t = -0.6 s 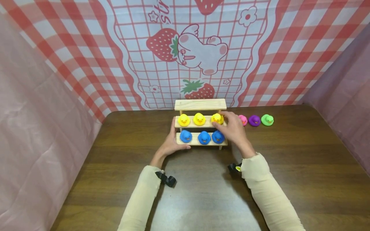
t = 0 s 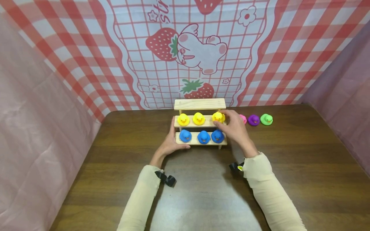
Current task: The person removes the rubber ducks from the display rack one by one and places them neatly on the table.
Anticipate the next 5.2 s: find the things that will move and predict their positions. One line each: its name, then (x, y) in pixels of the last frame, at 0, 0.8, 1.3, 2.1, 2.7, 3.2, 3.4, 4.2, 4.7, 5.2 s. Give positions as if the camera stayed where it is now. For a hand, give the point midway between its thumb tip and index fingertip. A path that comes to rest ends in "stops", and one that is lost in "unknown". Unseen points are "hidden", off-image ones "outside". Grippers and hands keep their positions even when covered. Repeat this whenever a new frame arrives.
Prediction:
yellow rubber duck: (219, 117) (227, 113) (238, 114) (246, 122) (245, 127) (244, 129) stops
right hand: (221, 117) (229, 112) (239, 113) (248, 122) (247, 126) (246, 129) (246, 129) (247, 130) (249, 128) (249, 121)

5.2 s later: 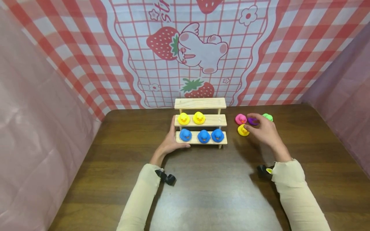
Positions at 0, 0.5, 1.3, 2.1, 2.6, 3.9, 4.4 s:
right hand: (249, 120) (242, 116) (220, 112) (205, 116) (202, 116) (203, 116) (206, 114)

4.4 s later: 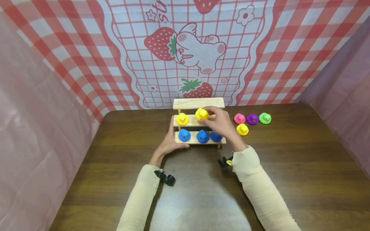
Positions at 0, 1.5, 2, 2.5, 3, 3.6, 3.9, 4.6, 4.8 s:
yellow rubber duck: (202, 114) (231, 116) (243, 117) (252, 120) (254, 124) (255, 128) stops
right hand: (205, 114) (235, 116) (247, 117) (254, 119) (258, 123) (258, 126) stops

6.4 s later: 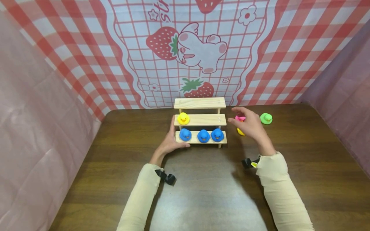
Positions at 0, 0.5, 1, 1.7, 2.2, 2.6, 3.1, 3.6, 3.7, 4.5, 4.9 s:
yellow rubber duck: (183, 119) (183, 119) (183, 119) (183, 119) (183, 118) (183, 119) (183, 118) (185, 117) (185, 116) (198, 115) (208, 114)
right hand: (234, 114) (218, 114) (206, 113) (193, 115) (187, 116) (186, 117) (186, 117) (187, 116) (188, 116) (201, 114) (211, 113)

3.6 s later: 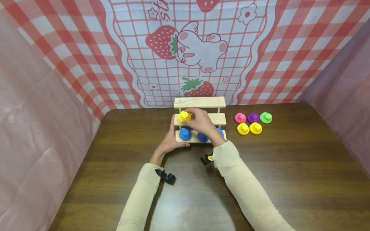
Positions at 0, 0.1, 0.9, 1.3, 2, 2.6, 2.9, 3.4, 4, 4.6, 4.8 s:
yellow rubber duck: (184, 116) (185, 116) (198, 114) (207, 113) (226, 113) (239, 114) (249, 115) (261, 118) (268, 122) (268, 126) (269, 127)
right hand: (187, 116) (188, 115) (201, 114) (211, 113) (230, 113) (242, 113) (252, 115) (264, 117) (271, 121) (272, 124) (272, 125)

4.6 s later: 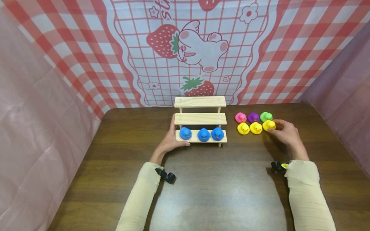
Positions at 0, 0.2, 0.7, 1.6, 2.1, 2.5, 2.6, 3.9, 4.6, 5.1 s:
blue rubber duck: (217, 134) (217, 134) (217, 134) (217, 134) (217, 134) (217, 134) (217, 134) (217, 134) (220, 131) (228, 126)
right hand: (272, 124) (272, 125) (272, 126) (265, 115) (238, 119) (226, 125) (225, 126) (219, 133) (223, 131) (231, 127)

